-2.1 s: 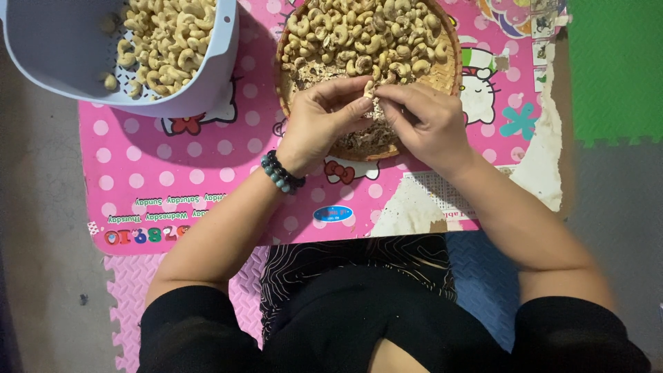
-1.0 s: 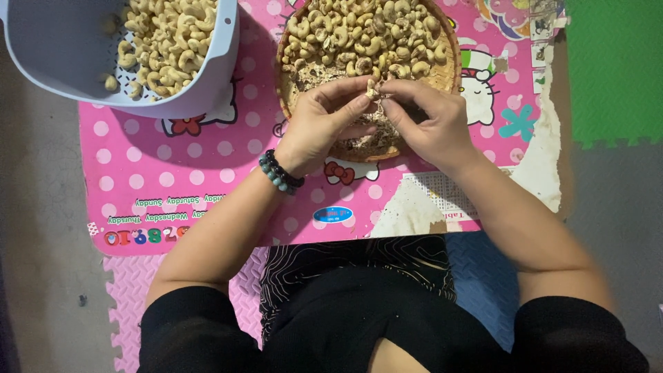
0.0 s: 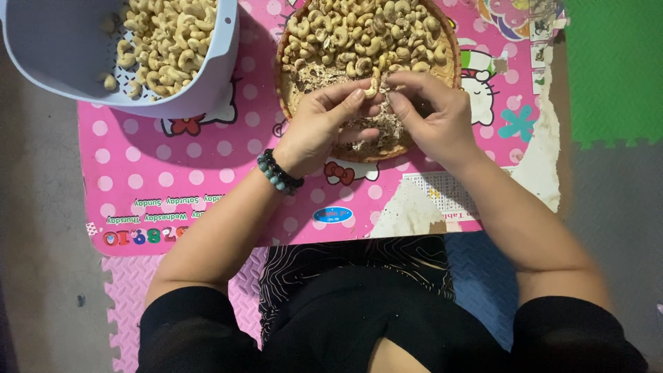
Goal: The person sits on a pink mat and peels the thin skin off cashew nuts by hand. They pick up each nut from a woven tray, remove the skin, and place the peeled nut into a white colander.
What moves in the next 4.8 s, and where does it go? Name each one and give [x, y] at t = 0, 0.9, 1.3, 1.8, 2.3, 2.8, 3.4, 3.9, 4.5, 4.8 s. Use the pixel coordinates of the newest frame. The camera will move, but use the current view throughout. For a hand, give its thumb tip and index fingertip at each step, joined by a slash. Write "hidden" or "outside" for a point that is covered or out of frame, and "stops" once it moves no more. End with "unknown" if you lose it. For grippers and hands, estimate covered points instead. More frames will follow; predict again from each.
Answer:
left hand: [362, 97]/[373, 84] [373, 102]/[370, 79] [375, 104]/[370, 83] [373, 102]/[369, 81] [373, 98]/[367, 78] [375, 108]/[367, 85] [159, 12]/outside [271, 57]/[299, 21] [370, 69]/[360, 76] [360, 70]/[368, 53]
right hand: [391, 98]/[388, 81] [386, 100]/[381, 91] [387, 102]/[377, 95] [384, 100]/[376, 90] [391, 96]/[382, 87] [391, 98]/[386, 81] [408, 78]/[405, 62] [403, 82]/[400, 63] [401, 78]/[397, 62] [399, 81]/[393, 65]

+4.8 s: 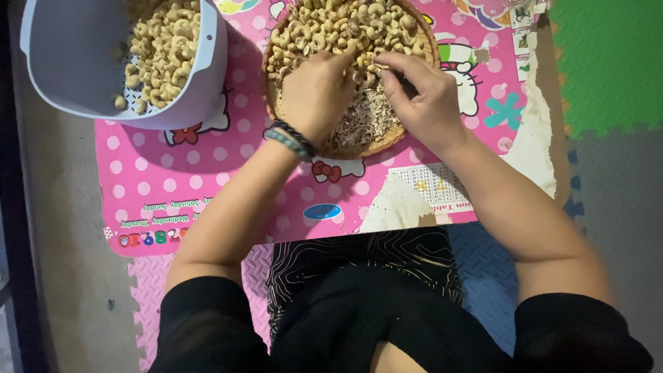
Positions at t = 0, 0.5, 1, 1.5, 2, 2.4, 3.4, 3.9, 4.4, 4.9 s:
left hand: [348, 66]/[356, 49] [355, 82]/[366, 61] [358, 85]/[369, 69] [358, 88]/[365, 71] [357, 87]/[367, 70] [356, 86]/[365, 66] [358, 88]/[362, 66] [345, 80]/[353, 60] [355, 86]/[359, 68] [357, 88]/[362, 69]
right hand: [385, 74]/[377, 58] [379, 94]/[371, 77] [377, 96]/[370, 81] [378, 96]/[368, 84] [378, 91]/[370, 79] [377, 98]/[369, 83] [376, 91]/[370, 78] [378, 93]/[372, 79] [373, 99]/[370, 83] [376, 99]/[368, 87]

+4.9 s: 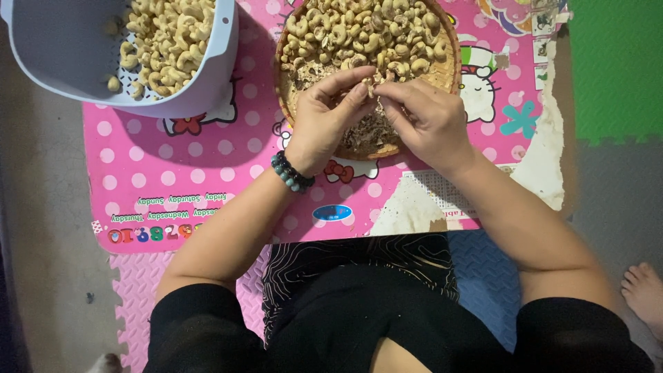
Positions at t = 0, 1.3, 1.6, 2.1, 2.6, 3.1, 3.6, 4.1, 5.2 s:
cashew nut: [370, 88] [370, 88] [373, 90] [363, 79] [375, 80] [356, 63] hidden hidden hidden
left hand: [366, 91]/[371, 72] [365, 84]/[369, 69] [369, 88]/[373, 75] [361, 88]/[363, 63] [370, 93]/[369, 78] [345, 71]/[350, 65] [222, 15]/outside [355, 62]/[370, 52] [379, 85]/[372, 76]
right hand: [384, 102]/[377, 90] [383, 96]/[377, 84] [389, 93]/[376, 85] [392, 94]/[388, 76] [394, 91]/[391, 74] [400, 88]/[396, 73] [409, 77]/[406, 59] [411, 66]/[408, 50] [391, 85]/[388, 69]

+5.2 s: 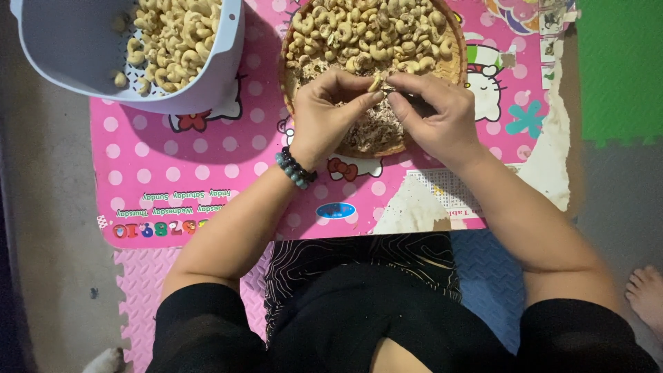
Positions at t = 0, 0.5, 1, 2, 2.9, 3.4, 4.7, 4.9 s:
left hand: [379, 96]/[372, 87] [380, 100]/[368, 90] [377, 101]/[374, 90] [374, 88]/[375, 78] [373, 89]/[373, 78] [375, 91]/[375, 78] [368, 87]/[373, 70] [366, 87]/[371, 74]

